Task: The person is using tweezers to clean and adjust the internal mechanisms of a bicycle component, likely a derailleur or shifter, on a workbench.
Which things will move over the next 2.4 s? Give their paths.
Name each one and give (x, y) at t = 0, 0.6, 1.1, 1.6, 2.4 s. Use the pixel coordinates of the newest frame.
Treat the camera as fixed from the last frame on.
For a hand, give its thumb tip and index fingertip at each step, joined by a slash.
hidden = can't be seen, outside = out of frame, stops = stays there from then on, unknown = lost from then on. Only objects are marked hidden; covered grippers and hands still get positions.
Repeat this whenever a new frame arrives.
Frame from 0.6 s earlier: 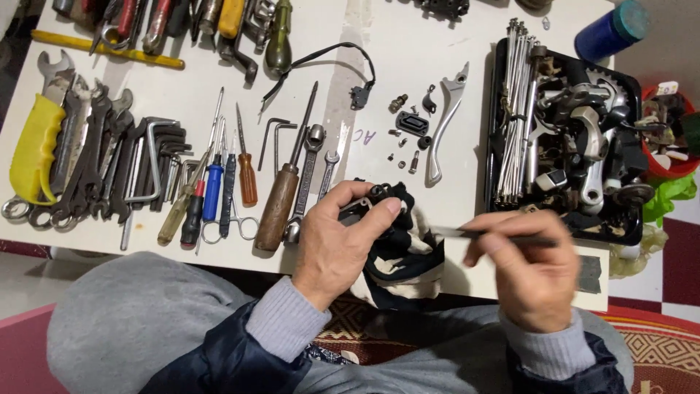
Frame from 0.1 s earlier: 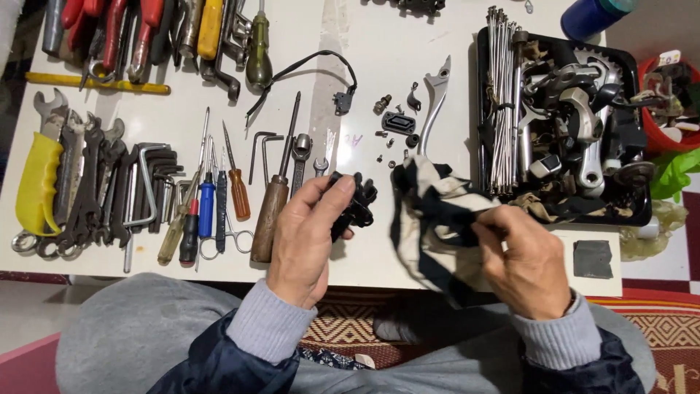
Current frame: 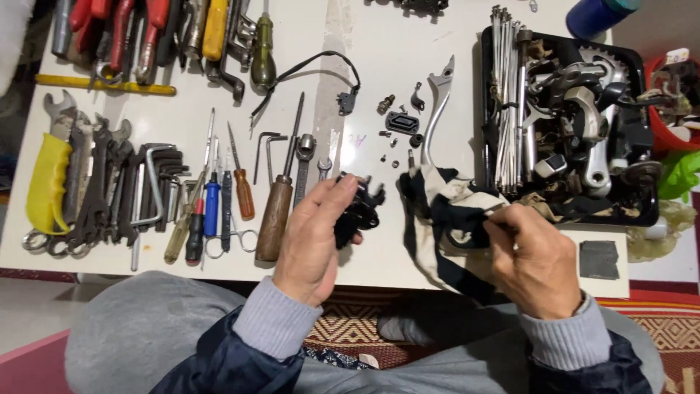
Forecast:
black brake lever housing: (357, 208) (367, 217) (371, 215) (343, 205) (312, 188)
metal tweezers: (498, 224) (516, 231) (559, 240) (385, 219) (329, 219)
black and cream striped cloth: (452, 228) (465, 236) (482, 245) stops
left hand: (349, 187)/(364, 187) (351, 181)/(378, 189) (368, 192)/(376, 196) (341, 180)/(337, 191) (311, 180)/(307, 162)
right hand: (493, 229)/(494, 226) (490, 232)/(492, 220) (528, 235)/(530, 225) (392, 229)/(372, 223) (347, 228)/(329, 208)

